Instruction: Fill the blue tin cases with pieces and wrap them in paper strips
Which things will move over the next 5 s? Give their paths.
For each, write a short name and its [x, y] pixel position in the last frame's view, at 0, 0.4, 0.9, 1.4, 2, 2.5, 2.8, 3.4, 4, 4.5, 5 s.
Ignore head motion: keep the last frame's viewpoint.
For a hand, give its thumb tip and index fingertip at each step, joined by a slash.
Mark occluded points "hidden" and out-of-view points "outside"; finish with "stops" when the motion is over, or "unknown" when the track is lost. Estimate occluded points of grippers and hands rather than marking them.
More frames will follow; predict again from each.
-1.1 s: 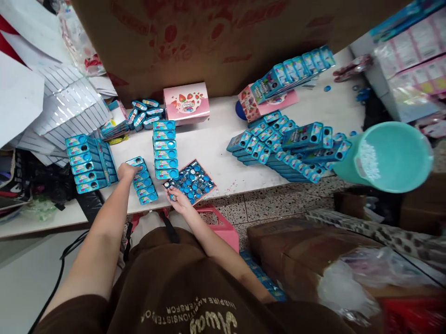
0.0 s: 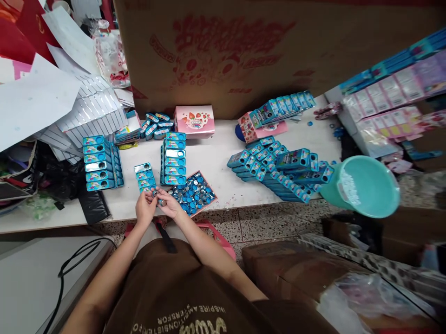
stack of blue tin cases: [96, 163] [96, 163] [96, 163] [96, 163] [96, 163] [101, 167] [104, 175] [149, 191] stops
left hand: [157, 197]/[152, 197] [156, 192]/[154, 192] [146, 169]/[147, 168] [149, 174]/[152, 169] [106, 182]/[73, 188] [117, 184]/[92, 185] [118, 192]/[95, 195] [155, 209]/[137, 206] [155, 224]/[149, 217] [163, 216]/[167, 212] [153, 188]/[156, 187]
right hand: [157, 196]/[157, 189] [157, 194]/[157, 186] [169, 199]/[170, 193] [173, 198]/[174, 193] [160, 200]/[160, 198] [122, 175]/[123, 179] [118, 172]/[121, 185] [157, 190]/[159, 201] [168, 202]/[166, 203] [162, 206]/[161, 210] [168, 191]/[160, 200]

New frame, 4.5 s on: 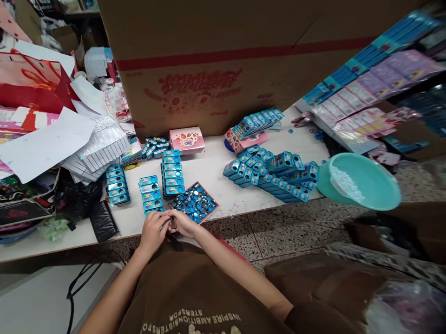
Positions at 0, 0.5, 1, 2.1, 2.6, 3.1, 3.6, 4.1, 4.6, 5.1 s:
left hand: [169, 222]/[172, 218] [158, 198]/[160, 197] [154, 184]/[150, 181] [155, 187]/[147, 177] [153, 191]/[149, 180] [156, 190]/[146, 181] [152, 186]/[140, 177] [162, 211]/[163, 213] [154, 205]/[155, 203] [159, 200]/[158, 200]
right hand: [167, 212]/[166, 216] [170, 198]/[164, 207] [176, 206]/[174, 208] [160, 191]/[162, 194] [122, 101]/[124, 99] unknown

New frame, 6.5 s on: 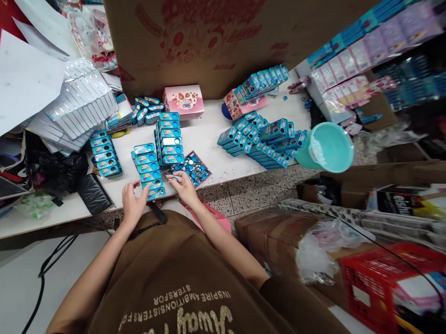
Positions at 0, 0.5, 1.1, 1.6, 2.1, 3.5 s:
left hand: [148, 187]/[141, 183] [159, 186]/[157, 183] [158, 181]/[159, 181] [156, 181]/[152, 178] [155, 182]/[141, 176] [153, 199]/[149, 198]
right hand: [171, 181]/[171, 177] [161, 191]/[156, 185] [162, 185]/[162, 182] [158, 182]/[160, 179] [157, 182]/[161, 181] [169, 195]/[163, 193]

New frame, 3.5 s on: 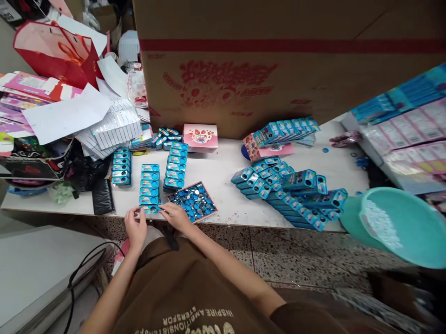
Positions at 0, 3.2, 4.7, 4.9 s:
short stack of blue tin cases: [121, 166] [118, 178] [231, 190] [233, 190]
left hand: [144, 210]/[142, 208] [118, 169]/[117, 169] unknown
right hand: [160, 211]/[157, 208] [120, 177]/[120, 182] [238, 193]/[232, 192] [242, 195]/[236, 193]

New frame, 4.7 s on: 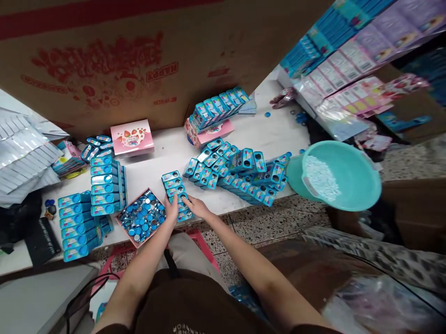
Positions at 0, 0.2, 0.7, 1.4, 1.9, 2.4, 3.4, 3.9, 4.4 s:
right hand: [183, 198]/[181, 196] [187, 199]/[185, 196] [172, 215]/[167, 213] [159, 207]/[155, 208] [162, 225]/[162, 225] [179, 186]/[178, 186] [181, 186]/[174, 176] [175, 180]/[172, 179] [178, 176]/[178, 173]

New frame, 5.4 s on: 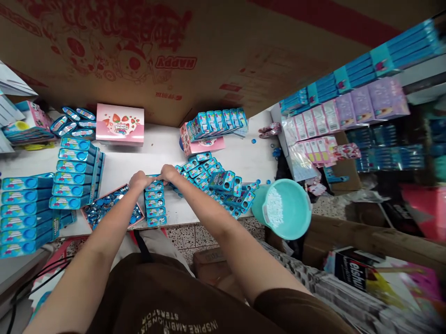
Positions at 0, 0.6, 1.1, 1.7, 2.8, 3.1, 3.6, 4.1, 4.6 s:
left hand: [158, 179]/[145, 179] [157, 179]/[145, 179] [158, 179]/[147, 180] [144, 190]/[148, 187] [154, 183]/[143, 173] [155, 182]/[144, 173] [156, 183]/[145, 174] [146, 199]/[144, 195] [161, 195]/[163, 189]
right hand: [153, 182]/[161, 182] [155, 181]/[161, 183] [156, 181]/[161, 182] [160, 183]/[158, 179] [162, 181]/[161, 182] [159, 182]/[166, 176] [158, 183]/[162, 183] [163, 202]/[161, 199] [178, 215]/[174, 215]

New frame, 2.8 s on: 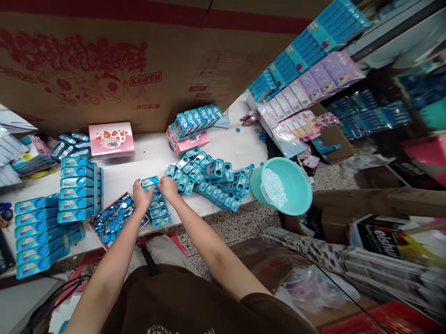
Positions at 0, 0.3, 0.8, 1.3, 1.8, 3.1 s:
left hand: [153, 187]/[141, 179] [153, 185]/[142, 180] [155, 187]/[144, 180] [147, 202]/[146, 199] [161, 196]/[162, 191] [124, 233]/[122, 226]
right hand: [160, 184]/[160, 185] [158, 186]/[163, 179] [157, 187]/[161, 186] [163, 202]/[162, 200] [180, 212]/[177, 214] [147, 222]/[145, 221]

